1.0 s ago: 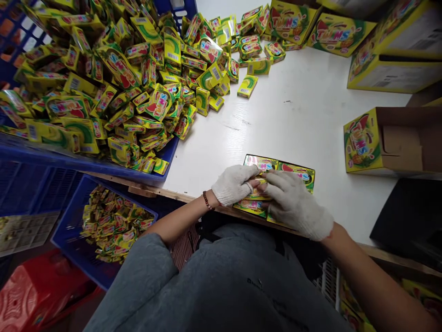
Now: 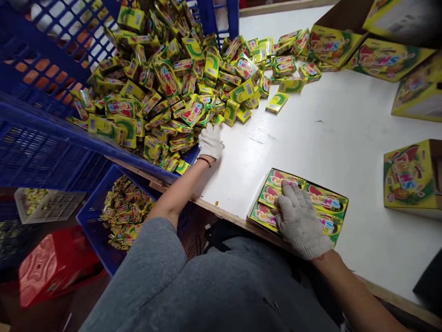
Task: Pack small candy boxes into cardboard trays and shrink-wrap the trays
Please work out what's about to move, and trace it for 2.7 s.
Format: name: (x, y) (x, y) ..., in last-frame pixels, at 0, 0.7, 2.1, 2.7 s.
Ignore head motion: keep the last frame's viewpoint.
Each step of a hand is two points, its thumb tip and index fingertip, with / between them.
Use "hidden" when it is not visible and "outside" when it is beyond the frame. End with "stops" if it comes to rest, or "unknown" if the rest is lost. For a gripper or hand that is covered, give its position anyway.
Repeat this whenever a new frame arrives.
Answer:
filled yellow candy tray: (299, 208) (304, 208) (312, 206) (305, 204)
small yellow candy box: (215, 122) (279, 221) (277, 209) hidden
left hand: (222, 143)/(220, 131) (274, 235)/(277, 234) (265, 210)/(260, 210) (303, 232)/(315, 205)
right hand: (277, 207)/(274, 203) (293, 215)/(289, 210) (284, 230)/(272, 221) (314, 205)/(325, 190)

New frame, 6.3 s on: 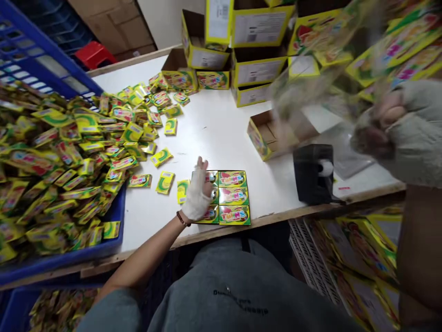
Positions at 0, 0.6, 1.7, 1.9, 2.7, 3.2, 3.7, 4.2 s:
filled yellow candy tray: (221, 197) (215, 205) (215, 205) (215, 205) (215, 201) (221, 200) stops
clear plastic cover: (321, 92) (214, 133) (239, 157) (248, 168) (325, 158) (222, 198) stops
left hand: (209, 182)/(206, 160) (203, 174)/(207, 150) (226, 181)/(231, 179) (241, 180)/(239, 172) (200, 200)/(207, 199) (236, 192)/(239, 177) (238, 192)/(245, 181) (247, 206)/(249, 184)
right hand: (360, 120)/(357, 129) (236, 164)/(243, 172) (226, 178)/(231, 185) (241, 175)/(246, 182) (335, 148)/(355, 157) (242, 175)/(238, 175) (245, 204)/(245, 190) (246, 222)/(248, 213)

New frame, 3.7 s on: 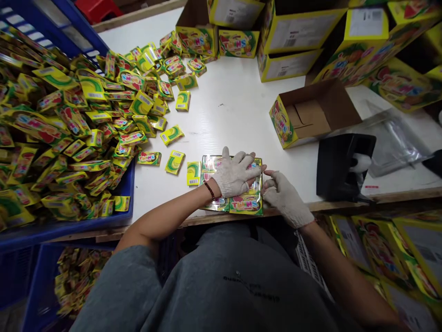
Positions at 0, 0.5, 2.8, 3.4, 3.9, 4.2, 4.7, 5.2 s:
filled yellow candy tray: (232, 184) (232, 182) (232, 183) (231, 184) (232, 184) (246, 156) (253, 148) (252, 149)
clear plastic cover: (232, 183) (232, 181) (232, 182) (231, 183) (231, 183) (246, 156) (253, 147) (252, 148)
left hand: (253, 179)/(262, 167) (260, 194)/(265, 171) (261, 189)/(262, 166) (256, 181)/(256, 167) (223, 217)/(229, 191) (243, 190)/(245, 181) (241, 183)/(238, 178) (240, 177)/(231, 179)
right hand: (260, 192)/(261, 177) (259, 210)/(260, 201) (273, 188)/(281, 192) (254, 186)/(262, 186) (254, 214)/(246, 199) (268, 179)/(259, 168) (260, 177)/(250, 172) (256, 170)/(250, 159)

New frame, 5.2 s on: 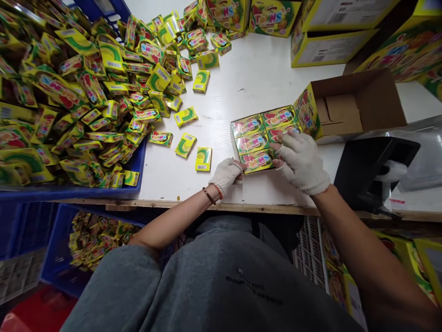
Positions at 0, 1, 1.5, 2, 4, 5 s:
left hand: (250, 167)/(240, 168) (251, 175)/(252, 175) (248, 171)/(247, 175) (251, 168)/(250, 175) (232, 145)/(231, 131) (235, 155)/(239, 154)
right hand: (268, 162)/(263, 150) (281, 180)/(275, 164) (384, 196)/(373, 200) unknown

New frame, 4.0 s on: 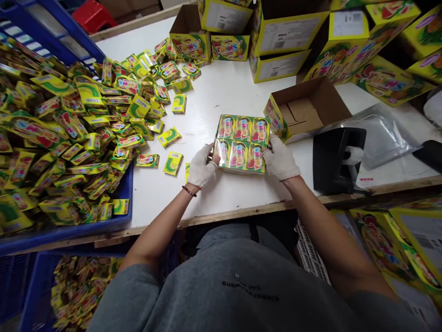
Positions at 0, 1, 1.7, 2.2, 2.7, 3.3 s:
left hand: (218, 157)/(216, 144) (223, 165)/(227, 164) (234, 178)/(234, 180) (232, 176)/(233, 177) (233, 176)/(235, 179) (237, 181)/(239, 185)
right hand: (260, 149)/(259, 138) (230, 177)/(229, 177) (371, 184)/(365, 187) (355, 179)/(354, 186) (336, 199)/(345, 215) (252, 174)/(261, 185)

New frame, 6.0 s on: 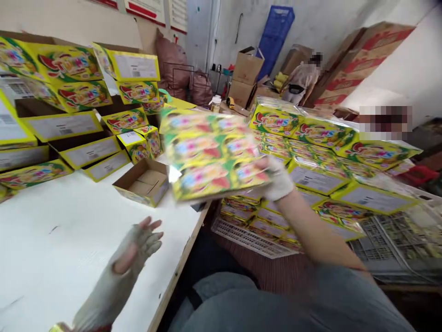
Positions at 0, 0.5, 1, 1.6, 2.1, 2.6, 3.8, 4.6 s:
open yellow cardboard tray: (144, 182) (144, 182) (144, 182) (144, 246) (126, 259) (148, 299) (128, 328) (128, 328)
left hand: (133, 242)/(146, 223) (155, 251)/(156, 249) (172, 271)/(173, 269) outside (104, 330)/outside outside unknown

